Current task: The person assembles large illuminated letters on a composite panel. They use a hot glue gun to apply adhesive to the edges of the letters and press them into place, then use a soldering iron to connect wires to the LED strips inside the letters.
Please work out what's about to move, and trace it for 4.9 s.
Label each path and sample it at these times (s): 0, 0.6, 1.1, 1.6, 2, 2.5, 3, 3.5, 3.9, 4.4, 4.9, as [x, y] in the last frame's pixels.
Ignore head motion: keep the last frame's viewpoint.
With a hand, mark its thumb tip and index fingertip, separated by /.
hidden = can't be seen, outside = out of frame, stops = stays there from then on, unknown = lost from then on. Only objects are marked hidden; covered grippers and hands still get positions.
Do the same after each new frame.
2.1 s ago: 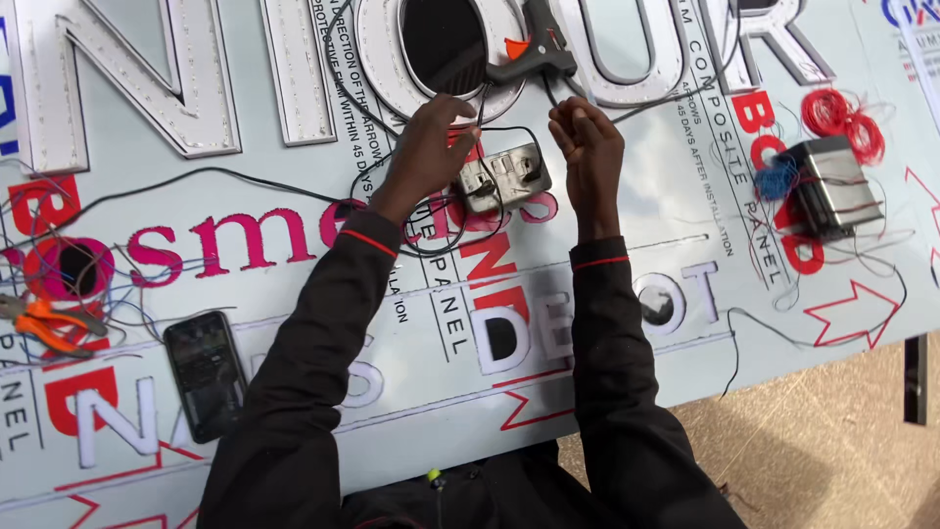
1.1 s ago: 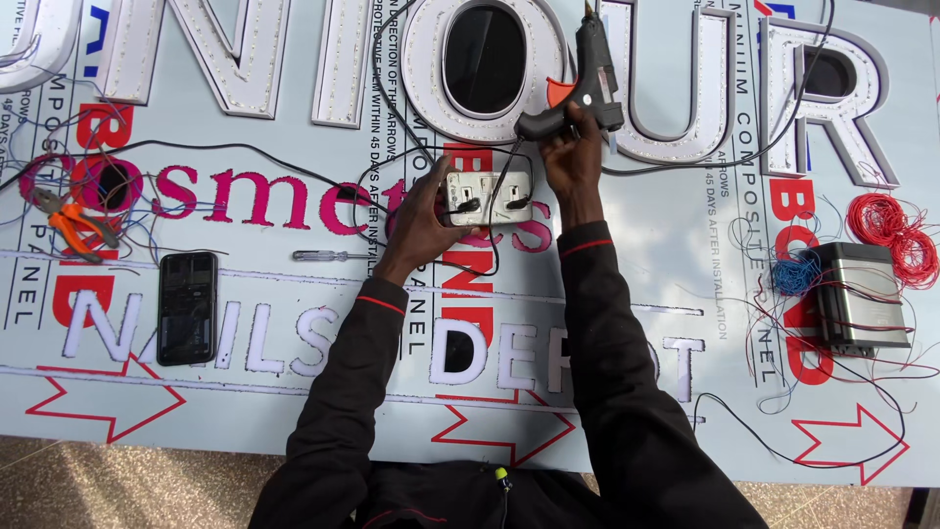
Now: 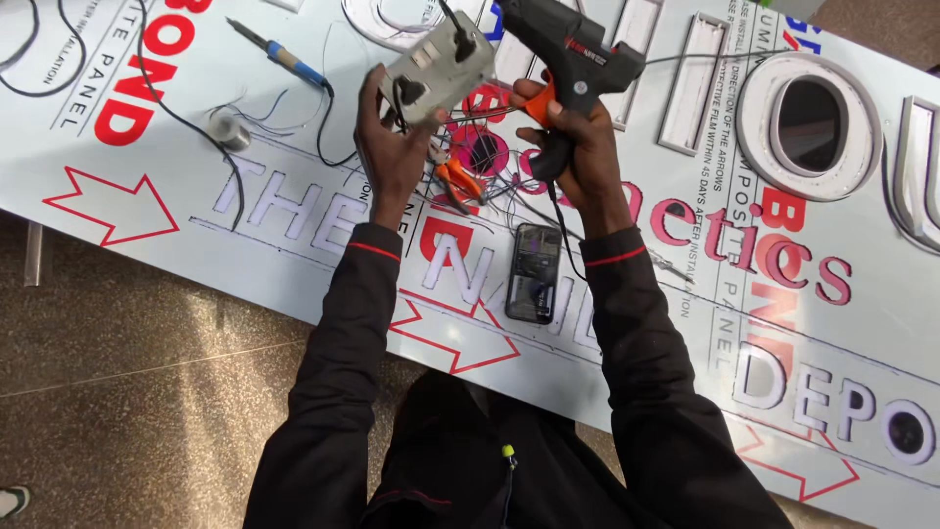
black hot glue gun with orange trigger: [576, 62] outside outside outside [350, 18] [388, 41] [372, 68] stops
white power strip with black plugs: [436, 71] [411, 57] [410, 37] stops
left hand: [452, 110]/[378, 60] [409, 88]/[380, 34] [299, 80]/[314, 57] [227, 5]/outside outside outside unknown
right hand: [548, 110]/[537, 79] [459, 21]/[460, 13] outside [298, 26]/outside [349, 68]/outside [385, 73]/[398, 22] outside outside outside outside outside

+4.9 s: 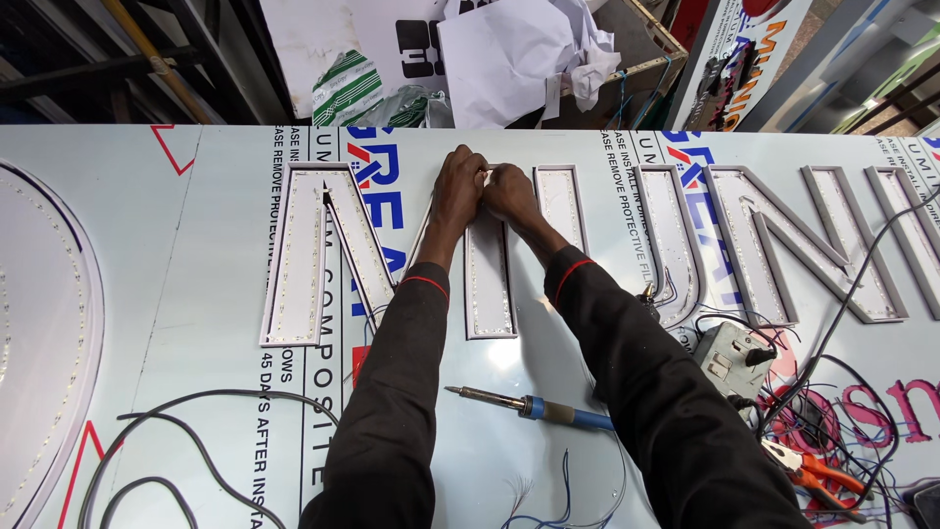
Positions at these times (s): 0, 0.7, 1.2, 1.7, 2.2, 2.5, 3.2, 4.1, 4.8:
thin white LED strip: [501, 262] [502, 262] [501, 258] [504, 257] [503, 258] [502, 258] [502, 257] [502, 253] [507, 242]
left hand: [495, 168]/[495, 163] [493, 164]/[493, 160] [489, 159]/[491, 151] [469, 164]/[485, 144] [473, 159]/[485, 144] [474, 163]/[489, 147] [477, 171]/[487, 163] [470, 165]/[484, 160] [483, 157]/[484, 158]
right hand: [477, 175]/[483, 187] [488, 192]/[497, 184] [476, 177]/[492, 168] [498, 173]/[497, 171] [500, 171]/[498, 174] [483, 179]/[499, 169] [493, 197]/[501, 200] [496, 231]/[491, 205] [511, 283]/[511, 244]

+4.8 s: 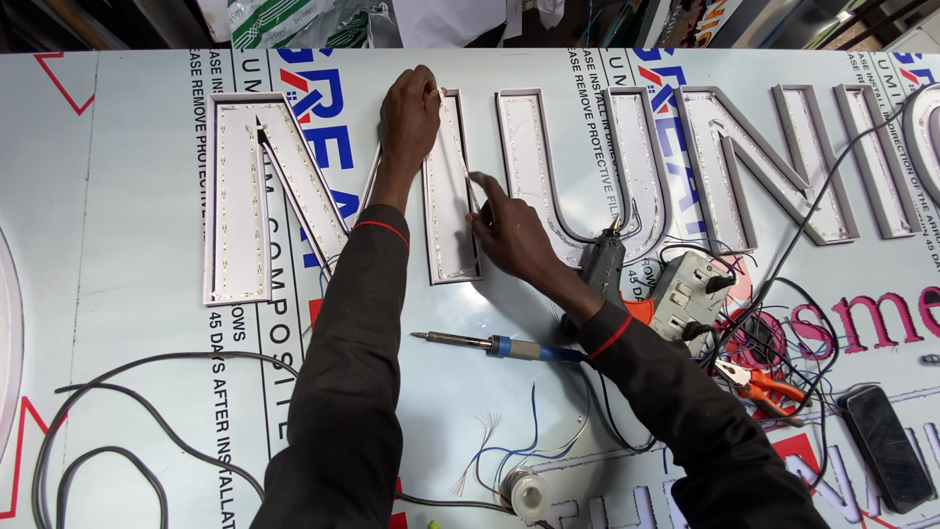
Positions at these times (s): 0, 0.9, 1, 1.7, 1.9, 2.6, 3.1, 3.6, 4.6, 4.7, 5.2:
thin white LED strip: [468, 179] [510, 177] [514, 169] [490, 198] [506, 202] [507, 146] [469, 91] [520, 150] [527, 165] stops
left hand: [437, 81]/[438, 83] [452, 204]/[460, 211] [455, 210]/[464, 207] [466, 158]/[475, 161] [487, 177]/[488, 155] [430, 123]/[443, 128] [438, 107]/[443, 115] [445, 108]/[446, 108] [438, 109]/[448, 111] [433, 107]/[446, 115] [439, 112]/[447, 117]
right hand: [475, 225]/[473, 182] [550, 128]/[558, 112] [559, 119]/[563, 108] [525, 104]/[513, 71] [438, 107]/[474, 141] [453, 186]/[443, 175] [496, 84]/[486, 86] [455, 184]/[457, 188] [449, 195]/[435, 159] [448, 195]/[437, 159] [442, 199]/[435, 165]

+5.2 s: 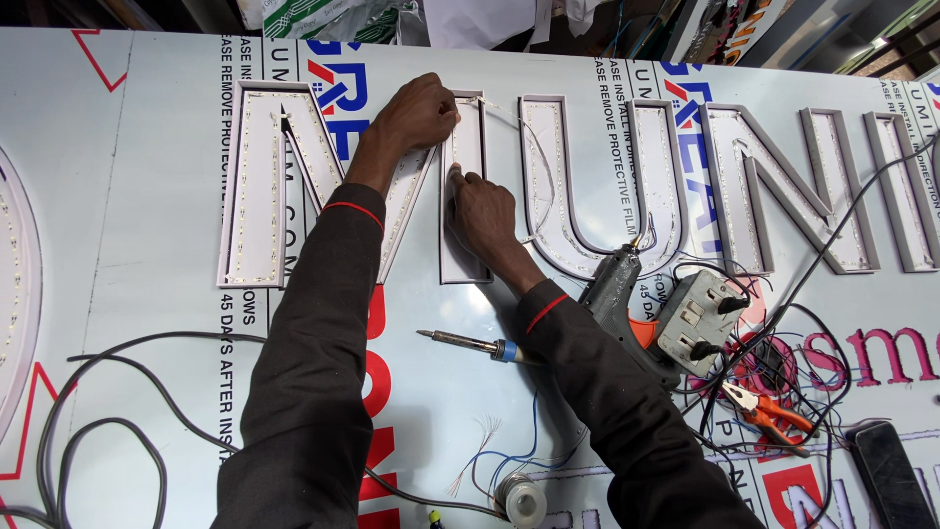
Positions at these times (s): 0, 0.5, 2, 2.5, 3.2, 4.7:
thin white LED strip: [543, 169] [545, 168] [536, 164] [533, 162] [517, 177] [501, 192]
left hand: [461, 113]/[469, 119] [473, 120]/[460, 107] [466, 177]/[464, 139] [465, 182]/[466, 140] [462, 227]/[463, 138] [459, 252]/[457, 183]
right hand: [457, 200]/[453, 165] [464, 201]/[464, 194] [475, 233]/[476, 229] [471, 243]/[471, 245] [473, 262]/[472, 269] [472, 274]/[465, 272]

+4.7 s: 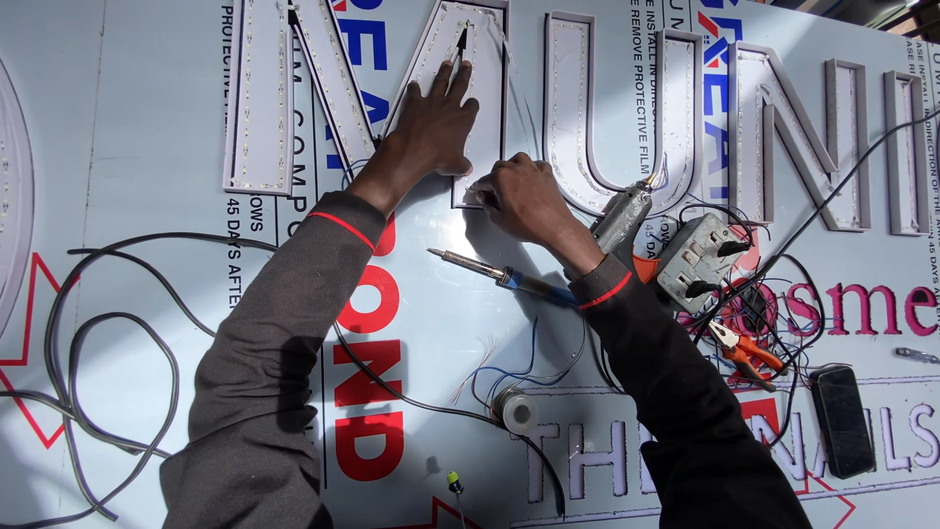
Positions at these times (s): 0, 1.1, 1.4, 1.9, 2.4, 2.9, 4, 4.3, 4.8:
thin white LED strip: [521, 121] [521, 113] [519, 108] [519, 97] [505, 105] [505, 101] [493, 144] stops
left hand: [472, 181]/[475, 107] [469, 197]/[465, 202] [466, 198]/[467, 193] [469, 188]/[483, 175] [475, 204]/[479, 210] [465, 208]/[477, 211] [451, 204]/[476, 205] stops
right hand: [484, 204]/[475, 202] [484, 200]/[482, 200] [484, 202]/[483, 202] [498, 192]/[494, 183] [503, 190]/[495, 184] [488, 183]/[482, 179] [492, 132]/[479, 149] [496, 131]/[483, 147] [487, 129]/[481, 146]

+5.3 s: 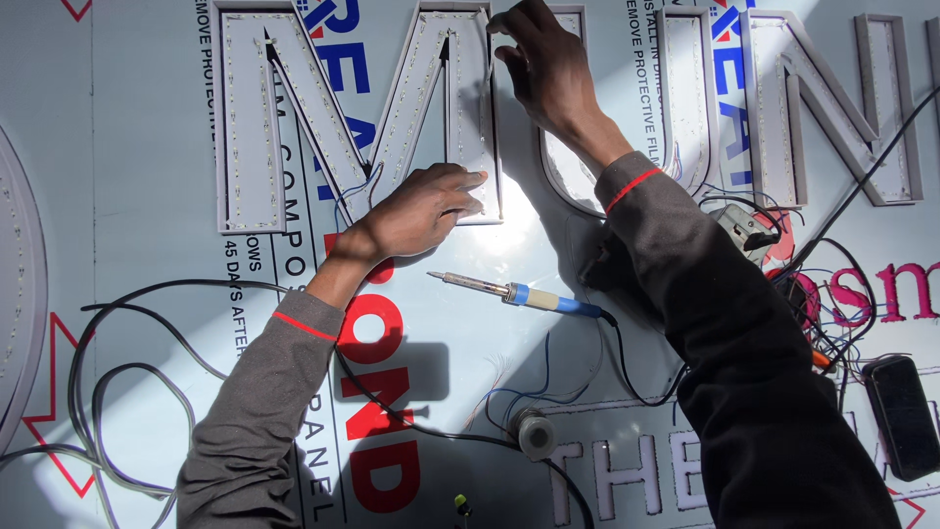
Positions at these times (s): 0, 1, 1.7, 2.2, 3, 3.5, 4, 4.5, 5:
black hot glue gun with orange trigger: [608, 262] [608, 262] [608, 262] [608, 262] [608, 262] [608, 262] [608, 262] [626, 244] [708, 230]
left hand: [456, 219]/[480, 216] [501, 46]/[504, 49] [498, 43]/[493, 45] [494, 34]/[476, 19] [482, 30]/outside [478, 32]/outside [481, 35]/outside [470, 114]/[476, 95] [366, 261]/[370, 246]
right hand: [496, 67]/[481, 46] [488, 123]/[483, 115] [489, 130]/[479, 113] [507, 117]/[483, 98] [497, 67]/[469, 29] [490, 65]/[470, 20] [532, 78]/[493, 17] [619, 302]/[648, 219] [682, 291]/[689, 225]

